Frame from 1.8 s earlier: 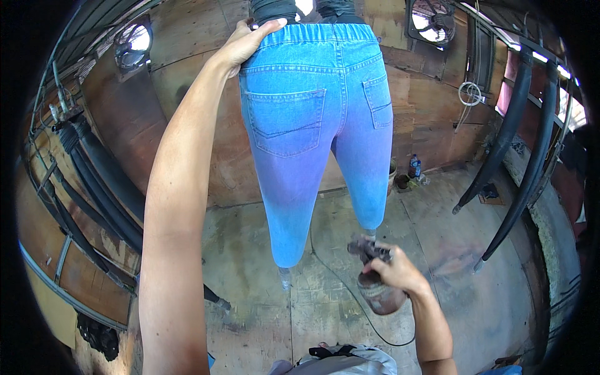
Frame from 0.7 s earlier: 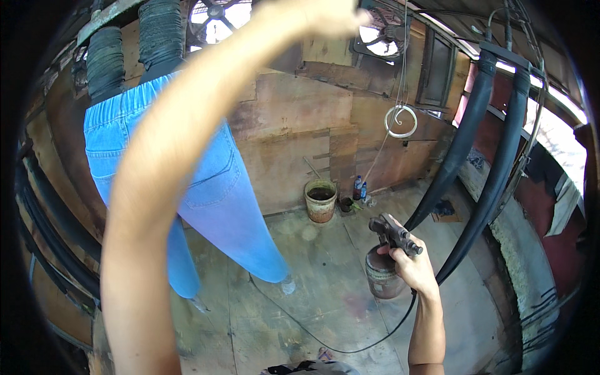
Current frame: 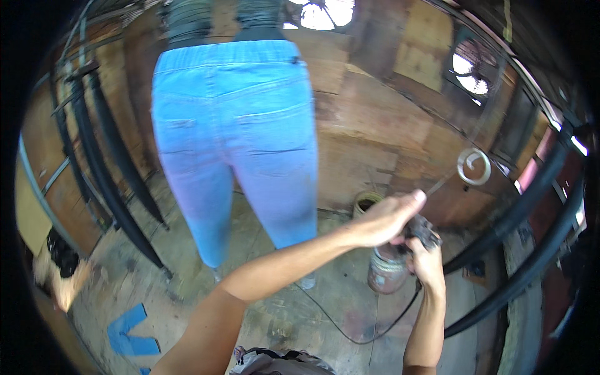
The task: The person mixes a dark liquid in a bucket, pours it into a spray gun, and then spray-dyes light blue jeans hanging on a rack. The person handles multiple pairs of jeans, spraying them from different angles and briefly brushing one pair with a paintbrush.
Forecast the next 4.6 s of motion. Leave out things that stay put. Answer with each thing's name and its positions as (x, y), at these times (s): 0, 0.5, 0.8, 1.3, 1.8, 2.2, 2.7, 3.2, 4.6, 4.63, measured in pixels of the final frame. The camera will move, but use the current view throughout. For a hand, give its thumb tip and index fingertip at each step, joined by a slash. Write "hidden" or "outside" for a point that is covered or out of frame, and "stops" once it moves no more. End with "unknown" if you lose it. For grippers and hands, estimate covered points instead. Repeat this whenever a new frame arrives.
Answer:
spray gun with metal canister: (398, 255) (406, 245) (416, 248) (396, 248) (396, 248) (396, 248) (396, 248) (396, 248) hidden hidden
light blue jeans with purple tint: (236, 141) (236, 141) (236, 141) (236, 141) (236, 141) (249, 183) (207, 205) (175, 205) (196, 233) (187, 237)
left hand: (419, 195)/(413, 208) (367, 295)/(385, 267) outside (185, 303)/(186, 289) outside (204, 262)/(206, 259) (217, 244)/(227, 247) (234, 283)/(234, 295) (247, 268)/(250, 275) (246, 274)/(248, 282)
right hand: (410, 241)/(403, 227) (429, 246)/(427, 238) (431, 263)/(448, 250) (338, 272)/(346, 264) (329, 244)/(326, 248) (331, 242)/(327, 252) (329, 261)/(327, 266) (327, 276)/(326, 279) (325, 266)/(325, 263) (325, 272)/(325, 270)

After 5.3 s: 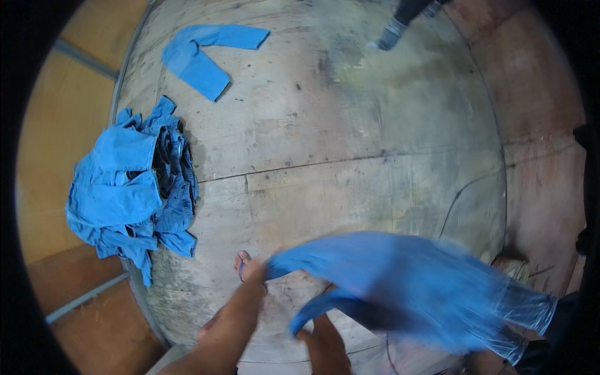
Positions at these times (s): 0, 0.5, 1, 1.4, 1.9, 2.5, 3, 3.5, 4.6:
light blue jeans with purple tint: (408, 286) (238, 305) (115, 13) (197, 52) stops
light blue elastic-waist jeans: hidden hidden (49, 197) (49, 197) (116, 189) (55, 179) hidden hidden outside
left hand: (270, 260)/(263, 259) (231, 325)/(238, 315) unknown
right hand: (313, 330)/(308, 333) (366, 332)/(368, 329) unknown

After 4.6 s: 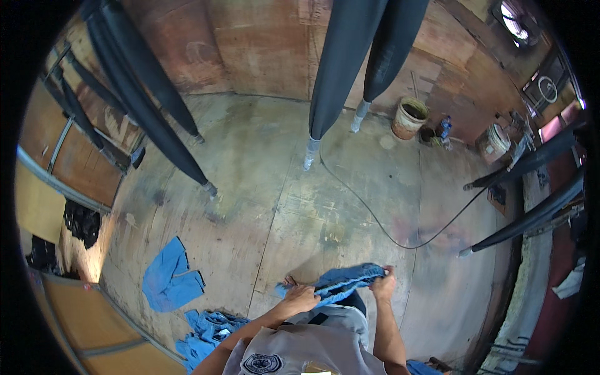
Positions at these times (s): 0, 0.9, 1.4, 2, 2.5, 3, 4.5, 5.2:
light blue elastic-waist jeans: (344, 282) (345, 238) (290, 225) (314, 199) (355, 184) outside outside outside
left hand: (315, 299)/(309, 294) (330, 235)/(327, 244) (248, 233)/(250, 240) (289, 178)/(289, 183) (314, 150)/(318, 154) outside unknown
right hand: (380, 277)/(383, 268) (361, 222)/(363, 225) (294, 203)/(294, 201) (370, 187)/(368, 194) (398, 173)/(397, 178) (457, 1)/(460, 15) outside outside

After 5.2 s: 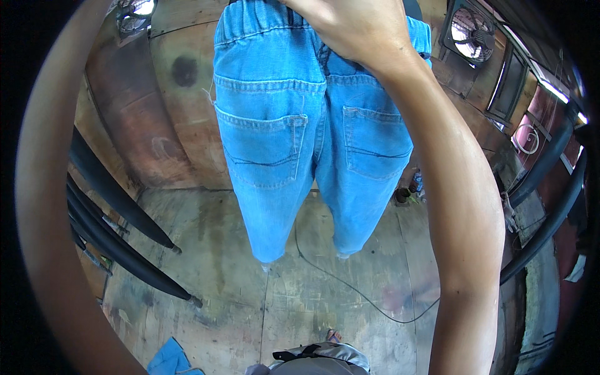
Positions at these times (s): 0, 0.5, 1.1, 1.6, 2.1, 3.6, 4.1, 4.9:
spray gun with metal canister: (481, 222) (481, 222) (481, 222) (481, 222) (481, 222) (478, 215) (481, 232) (374, 324)
light blue elastic-waist jeans: (314, 131) (318, 128) (330, 139) (316, 154) (330, 193) hidden (325, 175) (196, 326)
left hand: (257, 370)/(254, 362) (256, 370)/(255, 368) (257, 373)/(256, 373) outside (295, 190)/(302, 165) unknown
right hand: outside outside outside outside/(376, 6) (460, 62)/(457, 55) (486, 224)/(492, 204) (501, 210)/(490, 203) (402, 334)/(393, 327)

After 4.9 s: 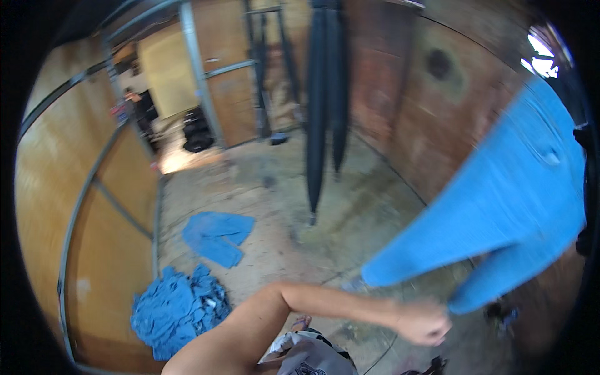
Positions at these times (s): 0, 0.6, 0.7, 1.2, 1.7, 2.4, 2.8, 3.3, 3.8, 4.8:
spray gun with metal canister: (444, 341) (346, 292) (345, 292) (360, 306) (394, 359) (508, 351) (432, 360) (487, 374) outside (453, 339)
light blue elastic-waist jeans: (506, 206) (506, 206) (506, 206) (506, 206) (501, 226) (500, 211) (501, 216) (503, 220) (506, 223) (511, 223)
left hand: (433, 339)/(431, 331) (349, 338)/(353, 335) (344, 338)/(349, 336) (329, 342)/(326, 337) unknown
right hand: (440, 369)/(436, 362) (361, 305)/(370, 291) (355, 302)/(369, 291) (354, 311)/(379, 302) (396, 358)/(419, 356) (484, 374)/(509, 356) (447, 346)/(458, 345) outside/(496, 370) outside (438, 351)/(476, 330)

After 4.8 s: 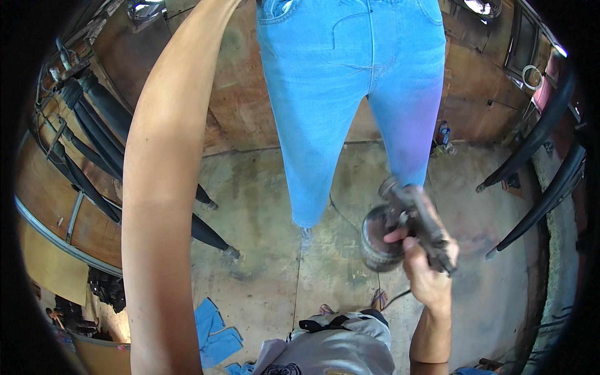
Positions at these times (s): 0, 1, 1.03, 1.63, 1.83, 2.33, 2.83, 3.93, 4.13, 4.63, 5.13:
spray gun with metal canister: (400, 228) (446, 227) (440, 231) (464, 217) (413, 254) (539, 194) (538, 236) (470, 279) (474, 246) (470, 205) (482, 178)
light blue elastic-waist jeans: (356, 89) (348, 107) (348, 107) (341, 111) (339, 108) (340, 84) (351, 85) (368, 74) (356, 73) (342, 71) (339, 73)
right hand: (406, 243)/(415, 193) (454, 250)/(459, 204) (447, 250)/(450, 206) (462, 247)/(473, 196) (416, 258)/(414, 221) (561, 216)/(549, 192) (560, 238)/(552, 219) (479, 276)/(486, 232) (485, 253)/(498, 206) (478, 200)/(473, 161) (487, 189)/(492, 144)

